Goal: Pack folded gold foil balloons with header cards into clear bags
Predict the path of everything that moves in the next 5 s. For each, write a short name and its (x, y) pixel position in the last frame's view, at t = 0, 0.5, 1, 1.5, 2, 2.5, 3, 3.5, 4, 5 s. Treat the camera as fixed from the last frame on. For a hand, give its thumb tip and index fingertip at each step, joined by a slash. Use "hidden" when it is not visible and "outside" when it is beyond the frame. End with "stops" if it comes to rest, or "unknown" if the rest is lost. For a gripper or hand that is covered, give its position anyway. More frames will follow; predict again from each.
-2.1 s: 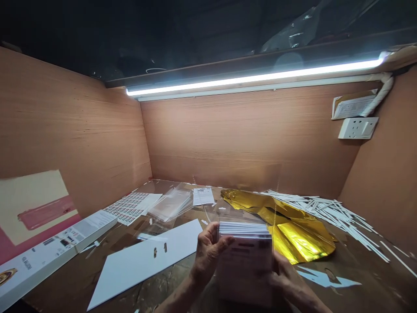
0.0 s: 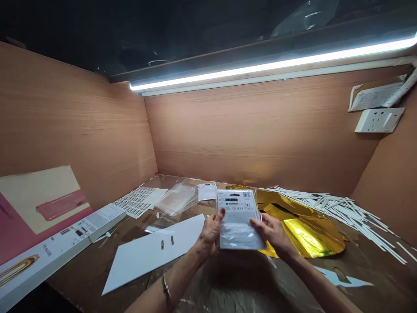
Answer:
stack of packaged balloon cards: (239, 219) (234, 227) (235, 224) (232, 225) (226, 220) (225, 219) (227, 220) stops
clear plastic outer bag: (239, 230) (234, 241) (234, 236) (231, 237) (225, 236) (225, 236) (228, 238) (232, 240) stops
left hand: (227, 217)/(233, 219) (238, 264)/(239, 251) (242, 259)/(240, 244) (246, 270)/(240, 265) (247, 275)/(242, 270) (249, 280)/(245, 279) (250, 277)/(244, 274) (244, 229)/(239, 214) stops
right hand: (251, 222)/(251, 226) (243, 221)/(243, 227) (241, 212)/(247, 223) (239, 243)/(231, 230) (230, 235)/(227, 234) (236, 230)/(235, 233) (258, 247)/(253, 234) (267, 258)/(264, 267) (267, 254)/(262, 253) (267, 263)/(258, 263)

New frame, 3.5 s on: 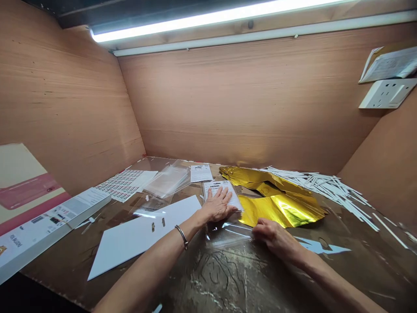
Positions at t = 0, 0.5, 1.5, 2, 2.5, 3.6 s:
stack of packaged balloon cards: (222, 198) (222, 199) (223, 199) (223, 201) (223, 199) (231, 198)
clear plastic outer bag: (225, 218) (224, 217) (225, 219) (225, 220) (226, 221) (233, 198)
left hand: (238, 207)/(233, 193) (237, 209)/(233, 194) (238, 210)/(234, 194) (239, 211)/(235, 195) (236, 205)/(234, 192) (212, 197)/(221, 191)
right hand: (260, 234)/(257, 241) (261, 230)/(255, 229) (259, 238)/(250, 238) (260, 246)/(251, 249) (305, 310)/outside (267, 197)/(260, 197)

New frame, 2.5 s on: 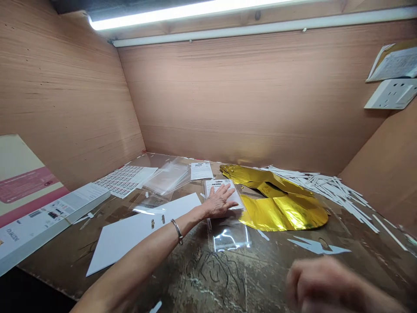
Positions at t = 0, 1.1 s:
stack of packaged balloon cards: (223, 197) (233, 196)
clear plastic outer bag: (226, 218) (235, 196)
left hand: (237, 203)/(235, 190) (213, 195)/(223, 189)
right hand: (307, 310)/outside (269, 195)/(262, 195)

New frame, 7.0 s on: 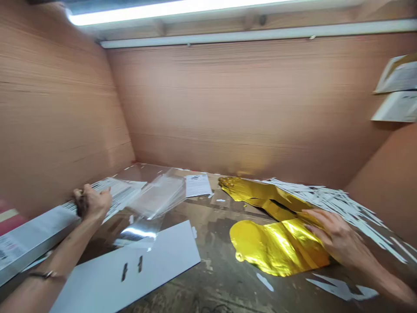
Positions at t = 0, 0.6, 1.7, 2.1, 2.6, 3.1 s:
gold foil balloon: (283, 246) (289, 239) (296, 235) (313, 230) (340, 191) (286, 176)
left hand: (115, 181)/(101, 182) (282, 231)/(281, 219) (307, 208)/(301, 198) (322, 203)/(315, 199) (302, 159)/(294, 157) (239, 198)/(240, 197)
right hand: (309, 226)/(303, 214) (313, 223)/(307, 217) (343, 203)/(336, 199) (342, 193)/(331, 187) (329, 112)/(333, 117) (308, 61)/(309, 59)

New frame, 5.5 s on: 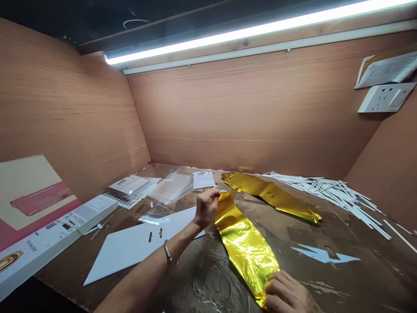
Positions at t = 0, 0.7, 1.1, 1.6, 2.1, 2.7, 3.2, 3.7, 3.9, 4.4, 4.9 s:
gold foil balloon: (246, 248) (242, 236) (236, 243) (234, 239) (236, 234) (235, 230) (240, 228) (242, 228) (243, 227) (245, 229) (243, 269)
left hand: (218, 197)/(219, 197) (233, 250)/(237, 253) (227, 275)/(227, 279) (227, 279)/(222, 282) (241, 278)/(240, 245) (244, 285)/(241, 246) (232, 261)/(236, 241) (227, 230)/(228, 222) (227, 229)/(231, 225) (240, 244)/(240, 239) (226, 267)/(226, 261)
right hand: (272, 305)/(268, 309) (243, 223)/(236, 226) (227, 228)/(224, 229) (217, 228)/(217, 229) (219, 226)/(217, 223) (244, 252)/(236, 251) (258, 247)/(252, 248) (256, 236)/(256, 232) (255, 236)/(256, 232) (254, 228)/(255, 226) (269, 275)/(253, 270)

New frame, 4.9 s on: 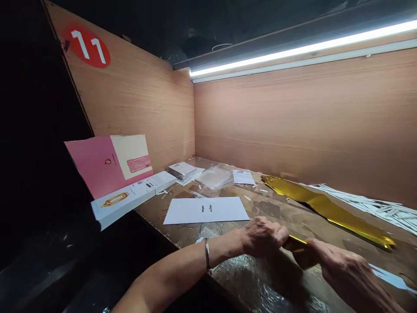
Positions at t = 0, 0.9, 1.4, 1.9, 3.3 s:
gold foil balloon: (298, 248) (299, 204) (305, 208) (315, 195) hidden
stack of white unfolded header cards: (207, 210) (242, 201) stops
white printed header card: hidden hidden (242, 196) (267, 215) (303, 233)
left hand: (281, 241)/(280, 238) (244, 215)/(243, 203) (236, 198)/(238, 203) (260, 222)/(261, 221) (305, 243)/(287, 219)
right hand: (327, 260)/(307, 253) (308, 209)/(313, 214) (316, 214)/(315, 220) (327, 203)/(327, 208) (299, 222)/(305, 225)

